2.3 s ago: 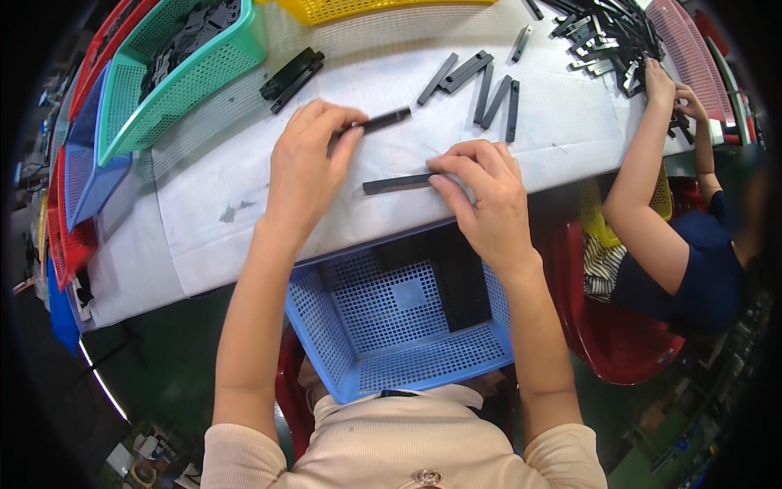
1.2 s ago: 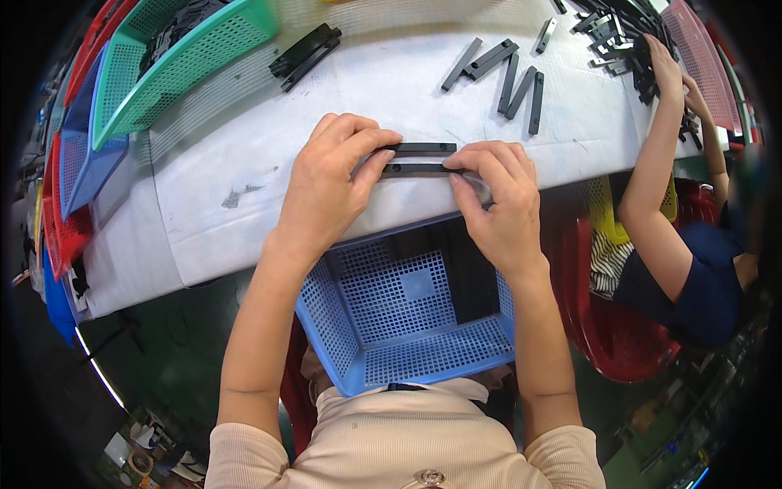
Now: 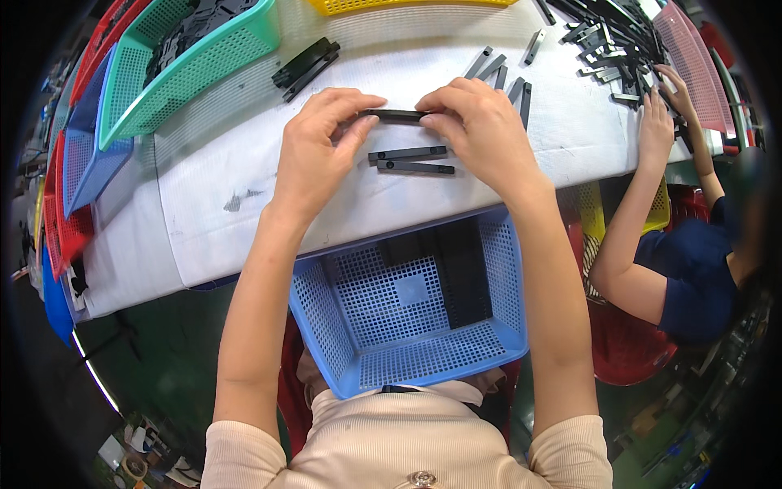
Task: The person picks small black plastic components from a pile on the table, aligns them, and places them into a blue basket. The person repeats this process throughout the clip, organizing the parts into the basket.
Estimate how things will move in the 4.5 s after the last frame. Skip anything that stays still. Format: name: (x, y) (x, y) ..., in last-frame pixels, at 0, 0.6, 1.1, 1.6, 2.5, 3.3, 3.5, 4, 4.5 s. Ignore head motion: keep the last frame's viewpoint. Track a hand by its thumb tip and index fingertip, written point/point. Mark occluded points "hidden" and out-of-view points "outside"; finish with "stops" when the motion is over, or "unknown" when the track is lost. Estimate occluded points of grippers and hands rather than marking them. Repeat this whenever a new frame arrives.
black plastic bar: (397, 116) (400, 121) (408, 142) (411, 151) stops
black plastic bar: (478, 62) (467, 81) (452, 74) (405, 144) stops
black plastic bar: (490, 70) (490, 70) (490, 70) (469, 86) (405, 136) stops
black plastic bar: (534, 48) (534, 48) (534, 48) (534, 48) (534, 48) (427, 70) (439, 63) (400, 129) (400, 129)
black plastic bar: (499, 86) (499, 86) (499, 86) (499, 86) (499, 86) (499, 86) (499, 86) (464, 130) (419, 116)
left hand: (372, 120)/(377, 107) (368, 116)/(374, 107) (380, 157)/(385, 133) (399, 182)/(401, 122) (397, 178)/(395, 116) (391, 180)/(392, 122) (395, 179)/(396, 121) (396, 177)/(386, 101) (395, 176)/(388, 103)
right hand: (428, 118)/(427, 111) (472, 78)/(467, 68) (475, 62)/(470, 56) (473, 93)/(460, 83) (451, 127)/(452, 121) (449, 76)/(449, 66) (455, 66)/(458, 60) (439, 110)/(438, 97) (421, 109)/(419, 101)

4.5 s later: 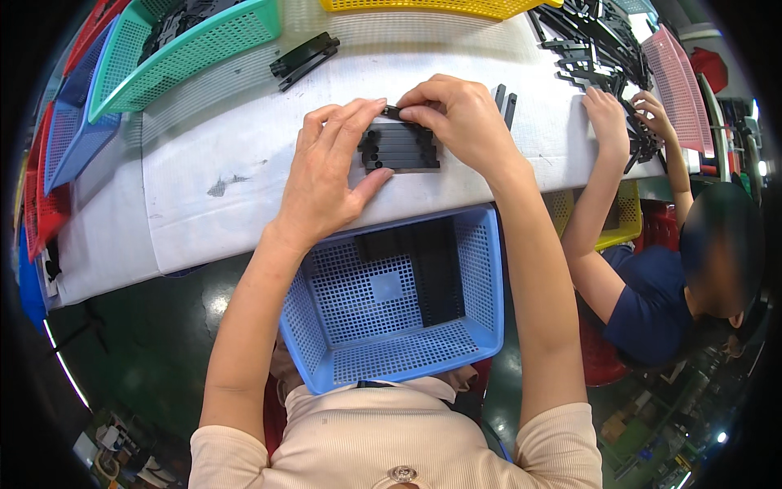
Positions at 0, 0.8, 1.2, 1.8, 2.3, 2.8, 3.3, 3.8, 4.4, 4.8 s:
black plastic bar: (402, 165) (402, 165) (402, 165) (402, 165) (402, 165) (404, 168) (404, 178) (404, 178) (403, 188) (400, 195)
black plastic bar: (400, 156) (400, 156) (400, 156) (400, 156) (400, 156) (404, 160) (404, 169) (404, 169) (403, 179) (400, 187)
black plastic bar: (499, 104) (495, 105) (487, 121) (473, 111) (404, 115) stops
black plastic bar: (510, 114) (515, 114) (516, 114) (479, 107) (403, 108) stops
left hand: (380, 173)/(383, 101) (380, 176)/(384, 108) (380, 175)/(384, 109) (380, 176)/(382, 105) (377, 153)/(337, 79) (383, 132)/(360, 67) (348, 172)/(343, 120) (356, 198)/(354, 151) (371, 203)/(374, 161) (372, 204)/(380, 174)
right hand: (411, 110)/(409, 102) (491, 112)/(502, 100) (503, 119)/(512, 112) (467, 116)/(473, 101) (449, 131)/(458, 84) (441, 166)/(468, 108) (462, 184)/(485, 133) (453, 196)/(462, 157) (441, 199)/(449, 171) (430, 201)/(432, 177)

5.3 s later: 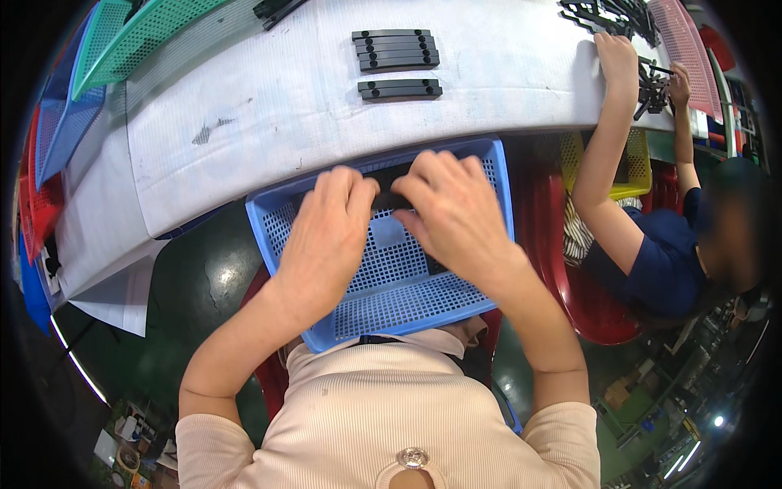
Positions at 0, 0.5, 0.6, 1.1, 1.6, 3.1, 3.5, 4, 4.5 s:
black plastic bar: (389, 203) (377, 215) (377, 216) (385, 207) (386, 206) (386, 206) (386, 206) (386, 206) hidden
black plastic bar: (389, 196) (377, 209) (377, 210) (385, 203) (385, 201) (385, 201) (385, 201) (385, 201) hidden
black plastic bar: (401, 93) (401, 93) (401, 93) (401, 93) (401, 93) (370, 230) (385, 221) stops
black plastic bar: (398, 84) (398, 84) (398, 84) (398, 84) (398, 84) (370, 224) (383, 214) stops
left hand: (362, 215)/(369, 189) (347, 232)/(342, 224) (349, 232)/(344, 231) (358, 220)/(354, 218) (353, 216)/(351, 209) (350, 235)/(350, 229) (358, 227)/(355, 226) (366, 236)/(362, 235) (365, 192)/(367, 183)
right hand: (403, 212)/(405, 192) (395, 215)/(389, 207) (395, 214)/(390, 203) (404, 234)/(403, 218) (404, 241)/(403, 227) (388, 232)/(382, 217) (407, 253)/(402, 239) (407, 251)/(401, 230) (435, 119)/(436, 95)

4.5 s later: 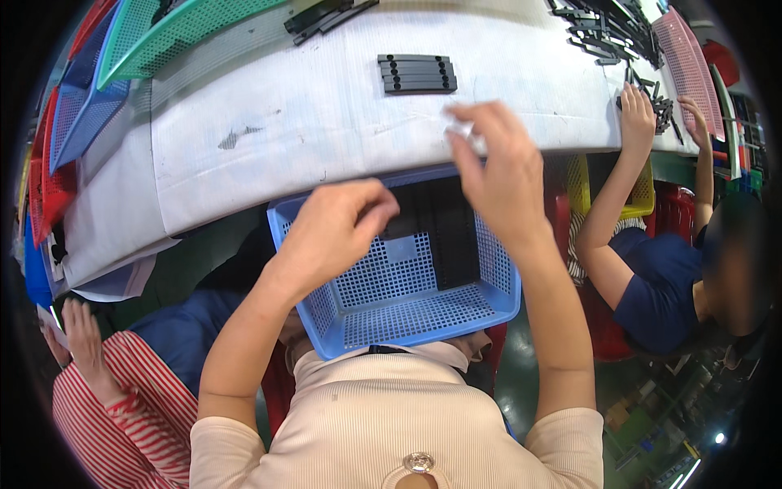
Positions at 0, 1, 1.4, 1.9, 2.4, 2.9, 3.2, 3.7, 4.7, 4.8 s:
black plastic bar: (420, 86) (407, 109) (425, 232) (405, 248) (407, 246) (407, 245) (407, 245) (407, 245) hidden hidden
black plastic bar: (419, 78) (407, 102) (425, 225) (405, 242) (407, 241) (406, 240) (406, 240) (406, 240) hidden hidden
black plastic bar: (417, 71) (417, 71) (417, 71) (417, 71) (417, 71) (417, 71) (422, 81) (414, 86) (407, 261) (406, 261)
black plastic bar: (415, 65) (415, 65) (415, 65) (415, 65) (415, 65) (415, 65) (420, 74) (414, 78) (407, 257) (406, 257)
black plastic bar: (413, 57) (413, 57) (413, 57) (413, 57) (413, 57) (413, 57) (418, 66) (414, 69) (407, 252) (406, 253)
left hand: (385, 207)/(386, 199) (349, 162)/(339, 104) (331, 227)/(339, 183) (365, 263)/(370, 246) (379, 257)/(380, 242) (381, 267)/(386, 248) (369, 260)/(383, 239) (377, 119)/(373, 84) (367, 277)/(374, 249) (370, 277)/(375, 251)
right hand: (454, 141)/(456, 119) (414, 121)/(411, 92) (419, 235)/(418, 213) (408, 252)/(403, 241) (419, 276)/(415, 249) (424, 232)/(421, 217) (434, 82)/(437, 52) (433, 113)/(458, 80) (414, 265)/(410, 254) (414, 264)/(410, 254)

